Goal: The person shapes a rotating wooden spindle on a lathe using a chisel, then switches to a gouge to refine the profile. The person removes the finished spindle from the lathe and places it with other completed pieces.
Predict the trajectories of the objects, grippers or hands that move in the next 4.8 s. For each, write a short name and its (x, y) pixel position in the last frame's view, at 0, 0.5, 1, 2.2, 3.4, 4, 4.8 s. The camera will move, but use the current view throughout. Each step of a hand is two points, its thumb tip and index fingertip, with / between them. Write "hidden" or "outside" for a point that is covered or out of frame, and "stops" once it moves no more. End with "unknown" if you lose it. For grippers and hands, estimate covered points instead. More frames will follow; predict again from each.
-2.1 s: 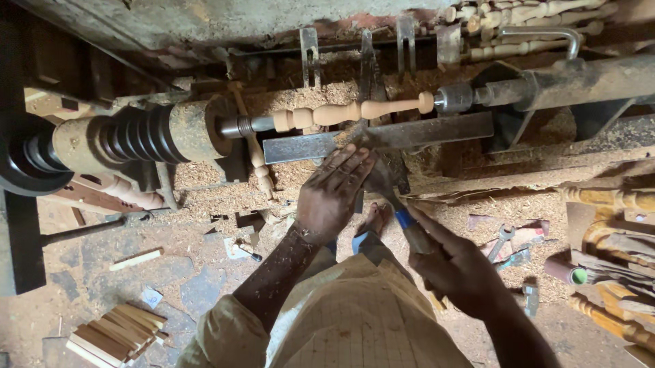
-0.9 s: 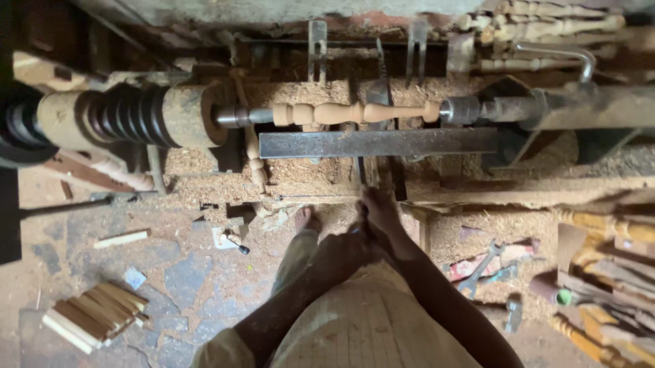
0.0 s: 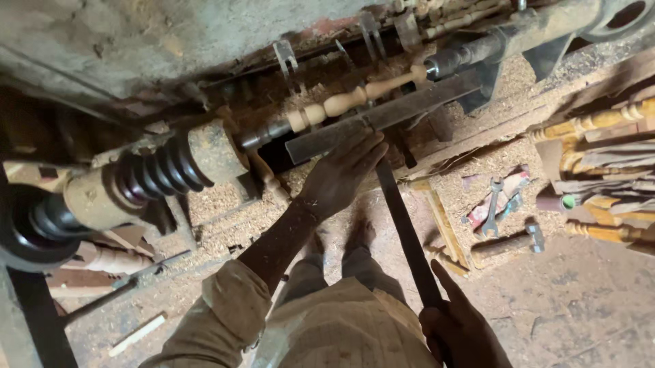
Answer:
long narrow dark steel chisel: (404, 230) (395, 227) (414, 215) (387, 216) (455, 181) (441, 198) (427, 210)
left hand: (359, 167)/(385, 144) (360, 153)/(381, 131) (370, 151)/(383, 133) (358, 152)/(383, 128) (375, 152)/(365, 140) (377, 154)/(372, 139) (374, 156)/(377, 138)
right hand: (425, 307)/(435, 270) (409, 310)/(415, 264) (453, 313)/(456, 266) (399, 317)/(414, 273) (538, 260)/(517, 227) (520, 312)/(506, 268) (499, 351)/(497, 299)

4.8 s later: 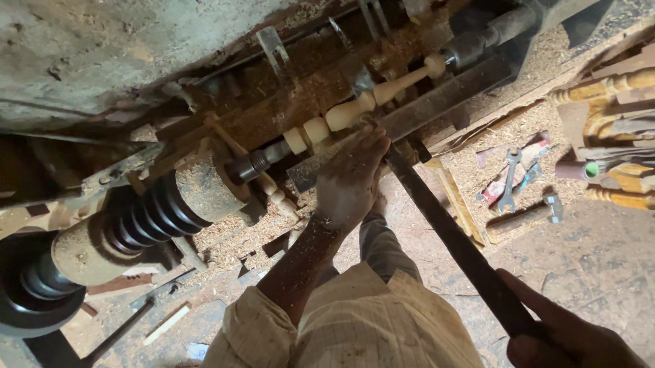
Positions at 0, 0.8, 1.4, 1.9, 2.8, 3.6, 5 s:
long narrow dark steel chisel: (450, 233) (418, 248) (403, 253) (425, 246) (500, 175) (462, 204) (465, 223)
left hand: (383, 159)/(385, 141) (380, 150)/(393, 135) (381, 148)/(394, 131) (380, 145)/(393, 130) (371, 149)/(364, 135) (369, 144)/(372, 136) (379, 142)/(384, 130)
right hand: (522, 348)/(519, 293) (464, 356)/(473, 305) (422, 344)/(441, 297) (454, 342)/(463, 288) (554, 214)/(514, 182) (534, 278)/(518, 236) (525, 309)/(513, 257)

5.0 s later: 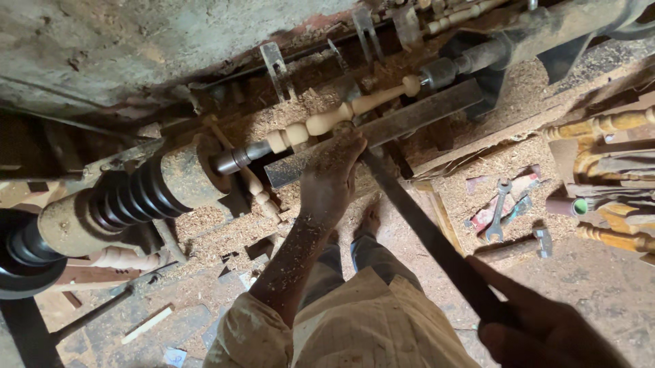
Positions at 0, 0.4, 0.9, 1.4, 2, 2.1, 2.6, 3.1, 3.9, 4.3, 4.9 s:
long narrow dark steel chisel: (425, 230) (408, 243) (495, 244) (455, 232) (402, 161) (383, 156) (346, 127) stops
broad flat steel blade: (426, 77) (426, 77) (426, 77) (426, 77) (426, 77) (426, 77) (426, 77) (426, 77) (416, 95) (442, 128) (408, 73)
left hand: (362, 154)/(366, 142) (357, 154)/(366, 141) (352, 106)/(342, 110) (338, 104)/(341, 90) (325, 89)/(317, 98) (327, 110)/(312, 115) (338, 262)/(328, 248) (372, 211)/(365, 202) (339, 253)/(343, 239) (334, 257)/(332, 242) (251, 91)/(243, 59)
right hand: (493, 332)/(488, 280) (445, 345)/(449, 290) (511, 359)/(535, 308) (504, 323)/(500, 272) (391, 180)/(384, 138) (370, 167)/(365, 125) (354, 193)/(344, 149) (416, 162)/(409, 142) (431, 106)/(430, 91) (464, 166)/(454, 161) (455, 143)/(447, 137)

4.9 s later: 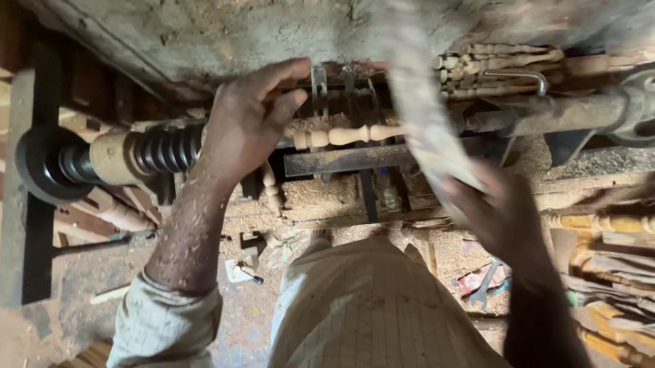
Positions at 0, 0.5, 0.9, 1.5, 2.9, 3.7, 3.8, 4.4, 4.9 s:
long narrow dark steel chisel: (360, 148) (360, 148) (355, 143) (353, 141) (351, 112) stops
broad flat steel blade: (425, 118) (508, 207) (463, 184) (453, 139) stops
piece of sandpaper: hidden hidden hidden hidden (336, 140) (327, 170) (326, 167) (320, 159) (328, 160)
left hand: (298, 93)/(301, 70) (318, 241)/(323, 229) (379, 200)/(378, 196) (387, 156)/(383, 163) (318, 143)/(333, 132) (331, 166)/(325, 173) (334, 165)/(325, 170) (330, 159)/(324, 167) (329, 162)/(318, 166)
right hand: (450, 185)/(446, 180) (498, 294)/(498, 286) (463, 236)/(470, 225) (381, 219)/(385, 206) (339, 152)/(342, 155) (319, 189)/(326, 172) (319, 184)/(328, 169) (312, 172)/(315, 166) (312, 174)/(320, 173)

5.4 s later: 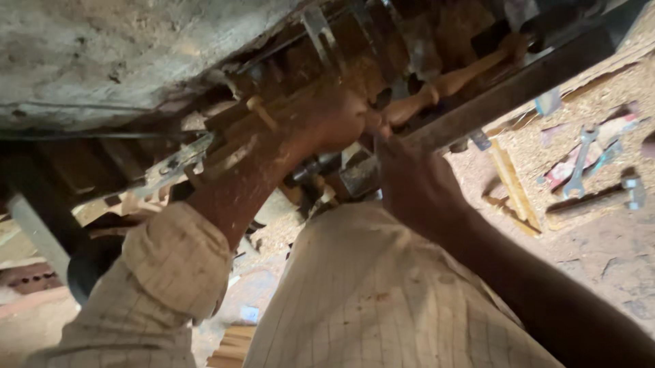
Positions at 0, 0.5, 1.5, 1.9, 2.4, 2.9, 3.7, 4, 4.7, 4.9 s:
piece of sandpaper: (372, 121) (365, 127) (395, 108) (410, 91) (380, 111) (378, 121) (380, 120) (395, 108) (415, 88) (431, 55)
left hand: (384, 122)/(375, 131) (361, 128)/(355, 134) (378, 76)/(371, 74) (398, 67)/(395, 66) (377, 91)/(377, 89) (372, 108)/(376, 111) (378, 127)/(373, 111) (375, 93)/(366, 88) (400, 59)/(386, 66) (410, 71)/(396, 67)
right hand: (391, 171)/(386, 130) (381, 166)/(368, 126) (406, 123)/(420, 106) (420, 118)/(423, 118) (390, 128)/(404, 134) (412, 144)/(378, 123) (390, 122)/(404, 120) (406, 126)/(411, 114) (429, 97)/(434, 90) (449, 78)/(462, 62)

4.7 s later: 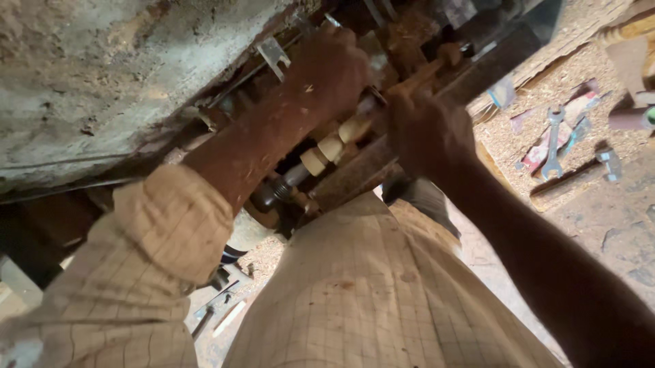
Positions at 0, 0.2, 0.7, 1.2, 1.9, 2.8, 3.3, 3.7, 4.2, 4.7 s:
piece of sandpaper: (372, 100) (377, 70) (318, 74) (337, 99) (367, 100) (365, 104) (376, 47) (394, 8) outside (361, 92)
left hand: (355, 74)/(343, 83) (363, 85)/(351, 84) (330, 109)/(326, 106) (325, 117)/(301, 132) (315, 117)/(301, 116) (318, 121)/(346, 107) (373, 66)/(365, 74) (385, 49)/(356, 57) (421, 5)/(413, 46) (360, 99)/(349, 96)
right hand: (384, 107)/(388, 100) (395, 89)/(405, 73) (381, 114)/(371, 107) (385, 94)/(366, 116) (392, 121)/(372, 107) (387, 119)/(360, 105) (434, 94)/(415, 81) (424, 69)/(399, 76) (431, 67)/outside (392, 110)/(373, 85)

